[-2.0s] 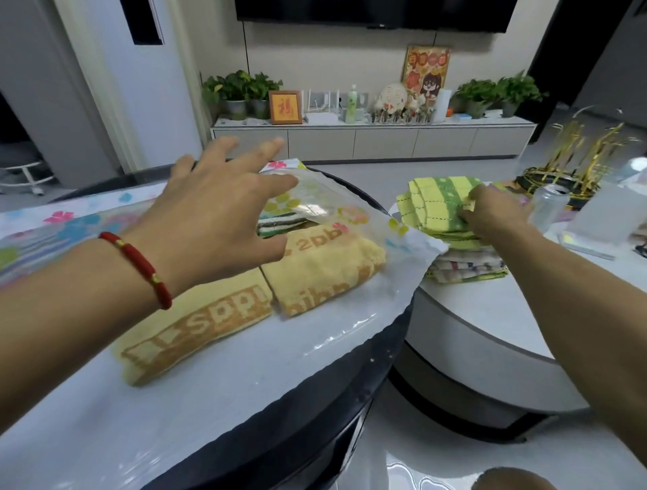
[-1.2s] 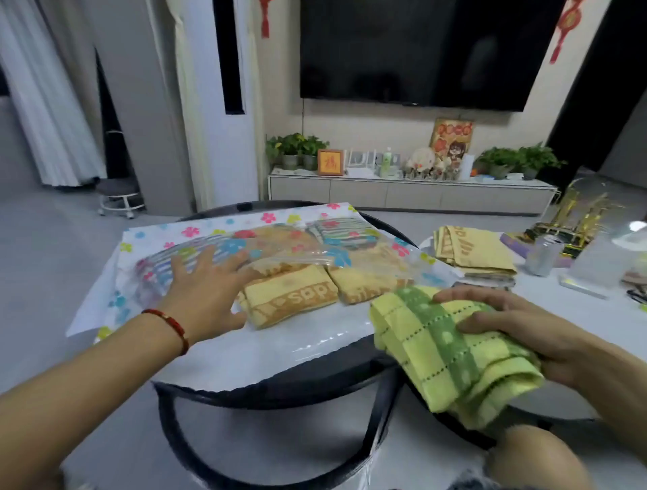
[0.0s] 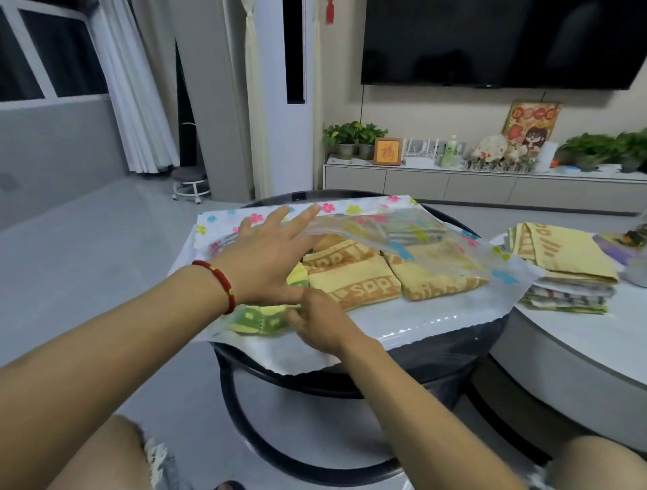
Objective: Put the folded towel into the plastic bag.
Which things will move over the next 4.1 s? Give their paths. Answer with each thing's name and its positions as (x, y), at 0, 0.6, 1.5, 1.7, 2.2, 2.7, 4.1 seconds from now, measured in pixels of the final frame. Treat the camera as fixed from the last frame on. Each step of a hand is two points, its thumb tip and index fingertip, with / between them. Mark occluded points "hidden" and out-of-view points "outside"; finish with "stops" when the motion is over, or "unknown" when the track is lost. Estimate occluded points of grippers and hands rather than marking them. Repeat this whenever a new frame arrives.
clear flower-print plastic bag: (354, 263) (355, 243) (374, 267) (364, 268) (367, 270) (374, 269) (353, 267)
green and yellow checked towel: (268, 311) (288, 314) stops
yellow towel with orange lettering: (564, 251) (564, 251) (607, 285) (580, 353) (436, 259) stops
white towel with pastel stripes: (571, 287) (571, 287) (571, 287) (571, 287) (571, 287) (571, 287) (562, 367)
left hand: (311, 293)/(327, 234) (428, 289)/(451, 255) (453, 239)/(469, 187) (453, 240)/(470, 188) (453, 240)/(468, 192) (457, 251)/(480, 221) (353, 257)/(371, 206)
right hand: (292, 311)/(285, 308) (586, 270)/(579, 272) (627, 252)/(599, 235) (604, 302)/(549, 293) (465, 286)/(453, 270) (582, 265)/(583, 262) (579, 320)/(541, 302)

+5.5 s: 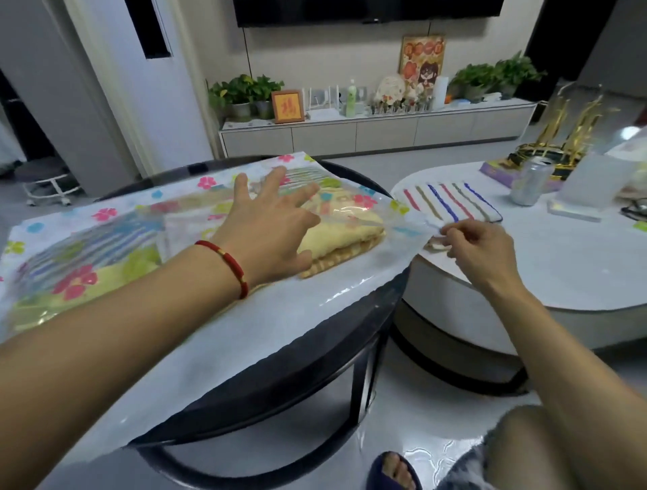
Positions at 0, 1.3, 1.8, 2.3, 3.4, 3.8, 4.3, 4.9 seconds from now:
clear flower-print plastic bag: (197, 242) (206, 265) (176, 246) (175, 267) (242, 216) (252, 259) (220, 272) (204, 261)
white towel with red and blue stripes: (450, 202) (524, 291) (89, 445) (75, 295) hidden hidden outside outside
white towel with red and blue stripes: (451, 222) (451, 222) (451, 222) (451, 222) (451, 222) (445, 197) (564, 219) (269, 214)
left hand: (313, 251)/(320, 219) (234, 280)/(231, 249) (34, 313)/(50, 193) (46, 306)/(44, 184) (343, 246)/(361, 200) (342, 226)/(355, 169) (312, 214)/(338, 142) (316, 155)/(329, 104)
right hand: (452, 235)/(437, 236) (533, 252)/(502, 220) (221, 316)/(172, 285) (84, 330)/(104, 296) (461, 210)/(469, 205) (450, 218)/(456, 200) (526, 211)/(507, 193) (290, 250)/(287, 228)

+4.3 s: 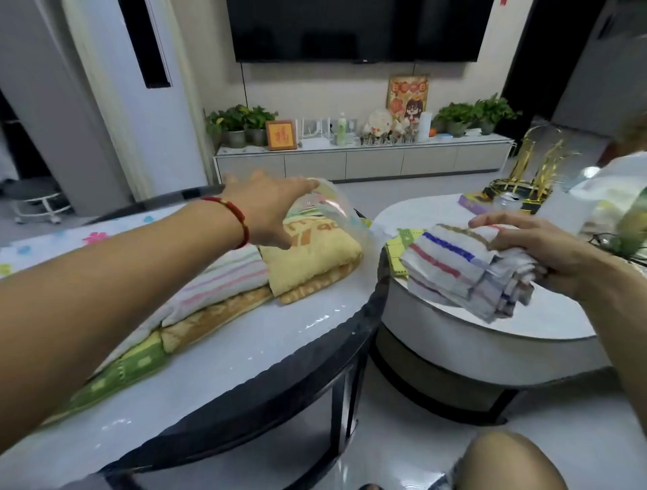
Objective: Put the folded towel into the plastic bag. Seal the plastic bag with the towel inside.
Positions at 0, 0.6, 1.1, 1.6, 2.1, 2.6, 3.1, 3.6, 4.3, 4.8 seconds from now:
clear flower-print plastic bag: (202, 298) (187, 288) (197, 296) (217, 287) (177, 304) (162, 304) (159, 303) (140, 296) (157, 304) (146, 299)
white towel with red and blue stripes: (470, 268) (253, 248) (241, 262) stops
green and yellow checked towel: (402, 251) (402, 251) (402, 251) (417, 255) (432, 347) (123, 275) (117, 284) stops
left hand: (292, 245)/(317, 180) (295, 194)/(309, 149) (319, 236)/(339, 193) (325, 238)/(343, 205) (216, 292)/(229, 244) (104, 248)/(116, 178) (125, 272)/(138, 213) (167, 348)/(184, 295) (137, 310)/(158, 244) (154, 344)/(173, 280)
right hand: (484, 246)/(468, 230) (271, 278)/(270, 256) (434, 271)/(428, 276) (435, 268)/(436, 253) (459, 318)/(431, 289) (174, 290)/(162, 247) (227, 290)/(235, 267) (281, 323)/(276, 305) (173, 372)/(177, 339) (220, 368)/(223, 344)

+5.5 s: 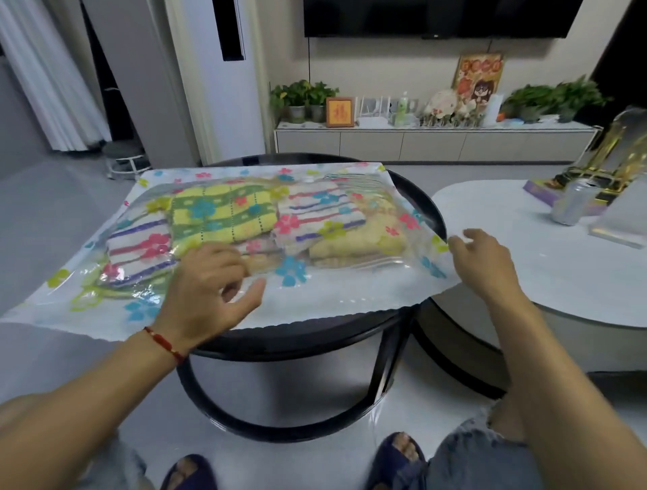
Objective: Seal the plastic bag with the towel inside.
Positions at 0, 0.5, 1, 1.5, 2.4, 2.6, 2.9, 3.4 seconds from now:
left hand: (260, 276)/(227, 295) (468, 274)/(460, 255) (446, 282)/(439, 278) (439, 271)/(433, 271) (315, 304)/(314, 301) (250, 307)/(249, 304) (245, 301)/(245, 300) (155, 310)/(157, 307)
right hand: (455, 244)/(456, 242) (454, 267)/(455, 268) (455, 269)/(452, 273) (459, 272)/(453, 276) (397, 295)/(381, 286) (399, 295)/(386, 284) (282, 308)/(270, 289) (284, 313)/(273, 296)

